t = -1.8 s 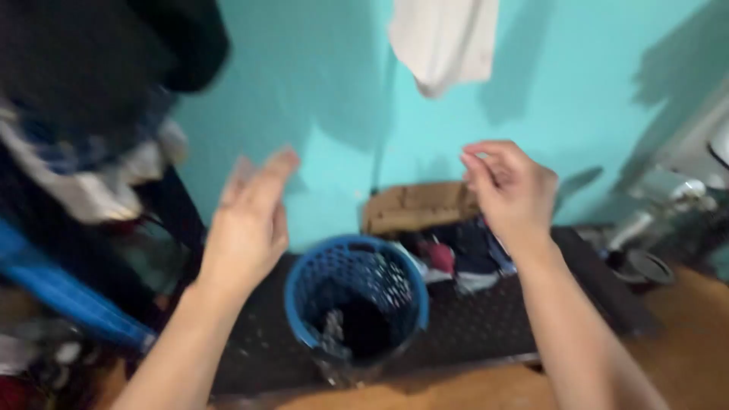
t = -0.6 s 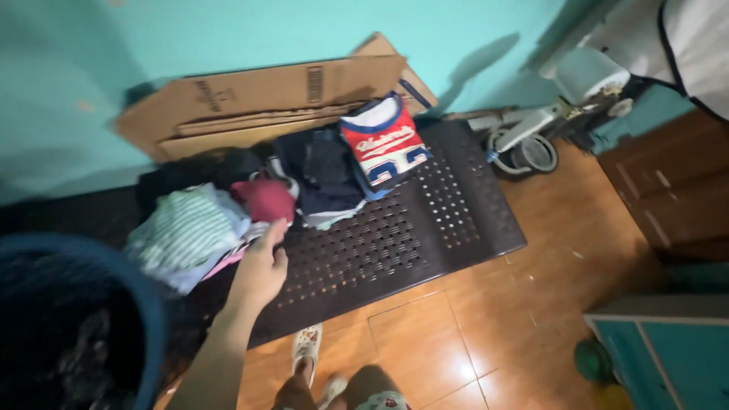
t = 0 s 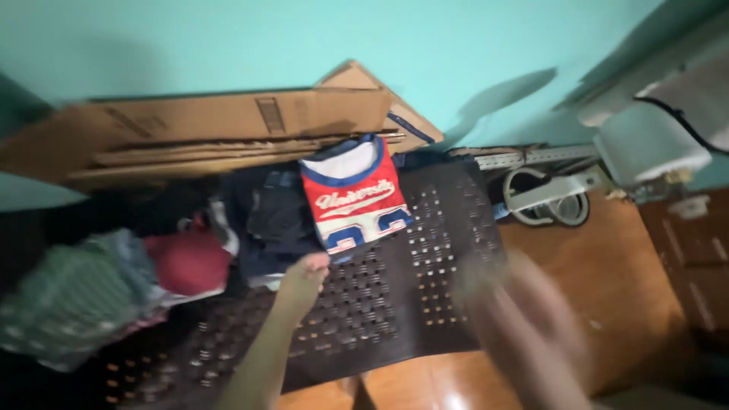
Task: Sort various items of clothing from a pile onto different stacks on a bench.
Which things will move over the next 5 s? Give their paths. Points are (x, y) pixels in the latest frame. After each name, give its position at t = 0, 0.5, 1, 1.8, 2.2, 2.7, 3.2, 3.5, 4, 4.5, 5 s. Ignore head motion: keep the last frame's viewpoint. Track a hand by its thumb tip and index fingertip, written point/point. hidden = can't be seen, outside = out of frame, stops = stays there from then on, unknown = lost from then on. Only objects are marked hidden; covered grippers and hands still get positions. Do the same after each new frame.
red University jersey: (355, 196) (359, 183) (359, 237) (239, 339) (202, 354) stops
dark gray denim shorts: hidden hidden (358, 185) (358, 185) (358, 185) (363, 194) (333, 324) (265, 345) (243, 329) stops
light blue denim shorts: hidden hidden (338, 144) (338, 144) (338, 144) (338, 144) (338, 144) (338, 144) (338, 144) (355, 181) (357, 308)
left hand: (322, 266)/(326, 252) (346, 222)/(329, 232) (329, 273)/(314, 239) (216, 378)/(188, 356) (291, 315)/(282, 302) (329, 231)/(328, 226) (301, 351)/(307, 326) (251, 374)/(246, 355) (236, 343)/(205, 341) (320, 293)/(318, 284) (282, 299)/(312, 281)
right hand: (492, 253)/(467, 274) (404, 208)/(404, 214) (404, 241)/(394, 240) (286, 336)/(274, 313) (359, 241)/(356, 248) (364, 239)/(364, 233) (375, 297)/(355, 303) (284, 335)/(281, 317) (306, 280)/(310, 267) (357, 221)/(355, 224) (416, 293)/(404, 294)

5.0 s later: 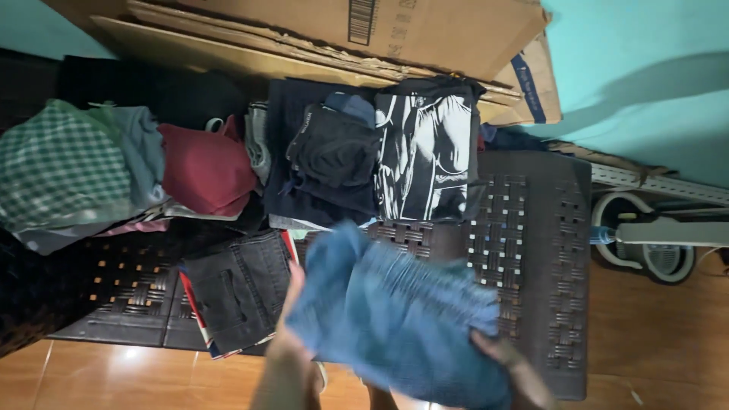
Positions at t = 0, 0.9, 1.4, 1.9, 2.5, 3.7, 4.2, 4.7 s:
light blue denim shorts: (395, 313) (305, 264) stops
black and white graphic garment: (425, 156) (425, 156) (425, 156) (425, 151) (437, 148) (377, 285) (380, 271) (380, 271)
left hand: (299, 267)/(343, 255) (359, 274)/(351, 250) (396, 264)/(398, 250) (392, 188)/(370, 177) (398, 180)/(399, 187) (334, 287)/(326, 274) (374, 256)/(375, 245) (411, 178)/(396, 166)
right hand: (478, 318)/(455, 311) (451, 202)/(462, 184) (441, 153)/(467, 140) (406, 234)/(399, 235) (441, 181)/(422, 181) (436, 275)/(444, 263) (446, 189)/(464, 185) (472, 172)/(486, 160)

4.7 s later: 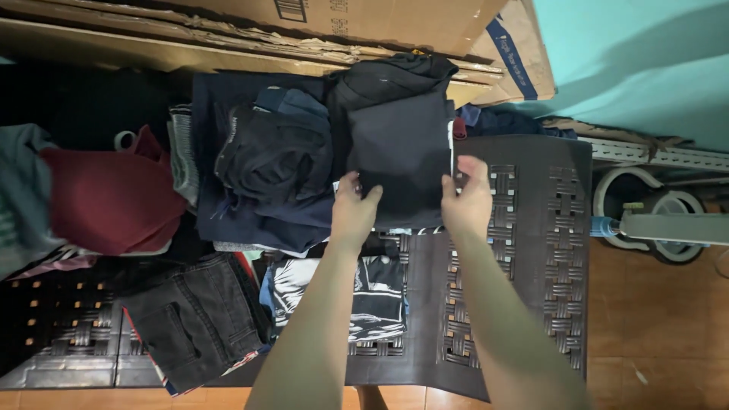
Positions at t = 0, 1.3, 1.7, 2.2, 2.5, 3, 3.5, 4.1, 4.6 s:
plain dark folded garment: (399, 162) (529, 260) (538, 257) stops
black T-shirt with lettering: (385, 82) (385, 82) (413, 160) (363, 295) (339, 360) (351, 287) (340, 280) (344, 306) (344, 306)
left hand: (376, 189)/(359, 174) (381, 258)/(379, 245) (368, 248)/(372, 246) (301, 340)/(297, 301) outside/(304, 388) (311, 310)/(302, 293) (301, 287)/(295, 273) (338, 341)/(329, 313) (372, 316)/(364, 274)
right hand: (448, 178)/(462, 163) (553, 265)/(570, 253) (432, 216)/(441, 216) (425, 362)/(417, 322) outside/(392, 394) (398, 296)/(399, 288) (409, 281)/(397, 270) (401, 278)/(402, 270) (407, 199)/(401, 202)

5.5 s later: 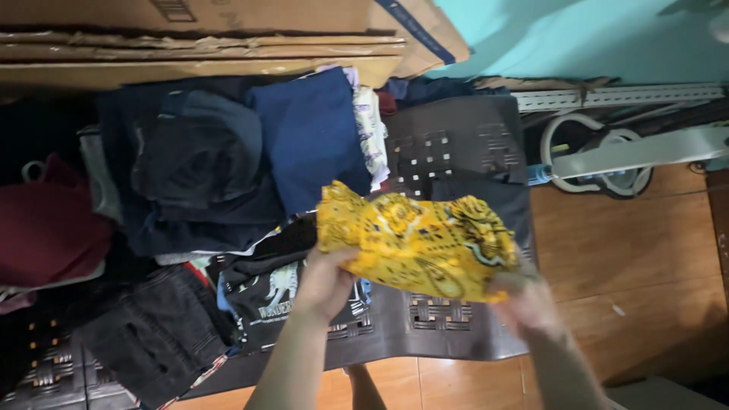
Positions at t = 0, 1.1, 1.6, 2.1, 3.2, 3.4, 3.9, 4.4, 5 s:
yellow paisley shorts: (416, 243) (416, 206) stops
navy blue folded garment: (313, 137) (310, 132) (320, 126) (354, 320) (290, 281) stops
butterfly print shorts: (369, 128) (369, 128) (369, 128) (369, 128) (369, 128) (369, 128) (337, 188) (473, 218) (525, 211)
left hand: (342, 238)/(364, 215) (300, 163)/(283, 163) (314, 164)/(326, 154) (201, 313)/(273, 286) (332, 282)/(292, 240) (331, 280)/(291, 239) (278, 243)/(306, 229) (422, 254)/(430, 211) (468, 241)/(475, 209)
right hand: (495, 284)/(484, 239) (335, 227)/(330, 218) (365, 149)/(339, 145) (398, 309)/(398, 269) (313, 194)/(314, 197) (316, 175)/(315, 183) (394, 243)/(416, 179) (555, 275)/(541, 219) (600, 255)/(606, 201)

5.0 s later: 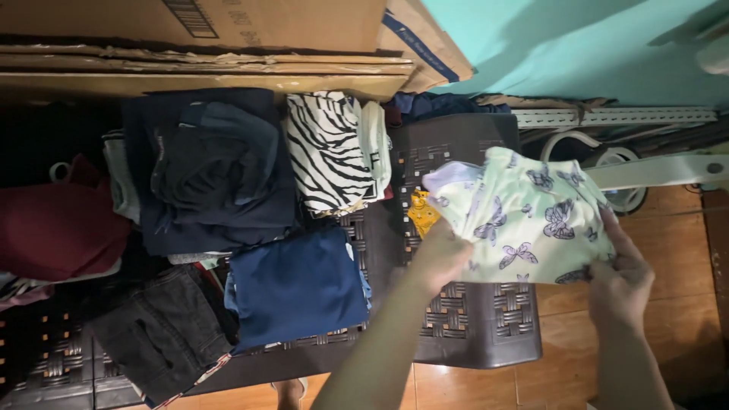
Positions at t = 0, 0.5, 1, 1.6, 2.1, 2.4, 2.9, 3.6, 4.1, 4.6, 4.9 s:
butterfly print shorts: (522, 220) (482, 208) stops
zebra print shorts: (329, 151) (329, 151) (326, 138) (303, 273) (259, 283) (248, 288) (204, 301) (101, 325) stops
blue shorts with white band: hidden (353, 105) (353, 105) (353, 105) (353, 105) (328, 140) (333, 142) (311, 149) (288, 309) (304, 309) (275, 307)
left hand: (467, 247)/(474, 216) (315, 200)/(307, 188) (321, 176)/(319, 179) (225, 265)/(283, 244) (250, 315)/(226, 297) (243, 309)/(228, 310) (234, 333)/(221, 320) (310, 286)/(285, 252) (213, 319)/(224, 287) (237, 313)/(231, 297) (273, 310)/(265, 294)
right hand: (590, 263)/(597, 214) (406, 225)/(402, 209) (340, 203)/(336, 207) (376, 293)/(364, 269) (340, 216)/(339, 207) (329, 182)/(326, 191) (326, 179)/(318, 195) (322, 180)/(326, 175) (357, 328)/(342, 303) (339, 309)/(342, 294) (345, 237)/(348, 229)

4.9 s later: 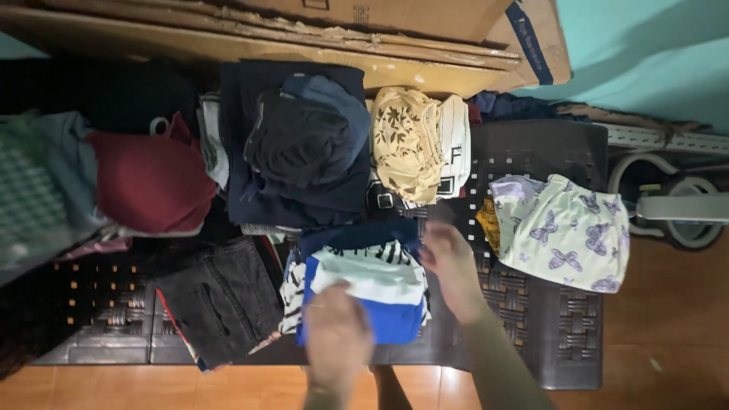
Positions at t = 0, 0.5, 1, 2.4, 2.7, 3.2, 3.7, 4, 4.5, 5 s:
beige leaf print shorts: (407, 143) (407, 129) (422, 289) (476, 349) (590, 268) (578, 245) stops
white YOURSELF jersey: (453, 146) (453, 146) (453, 146) (453, 146) (453, 146) (453, 146) (419, 148) (418, 147) (445, 145) (251, 397)
left hand: (350, 298)/(343, 280) (395, 288)/(383, 241) (343, 281)/(379, 267) (429, 356)/(437, 333) (547, 274)/(550, 252) (466, 239)/(464, 225) (369, 256)/(375, 241) (368, 265)/(374, 249) (372, 266)/(381, 253) (213, 392)/(246, 366)
right hand: (424, 235)/(425, 227) (409, 161)/(403, 167) (490, 298)/(472, 284) (551, 387)/(543, 364) (678, 315)/(669, 290) (521, 232)/(517, 213) (446, 182)/(449, 190) (432, 183)/(442, 186) (479, 174)/(471, 159) (364, 354)/(351, 334)

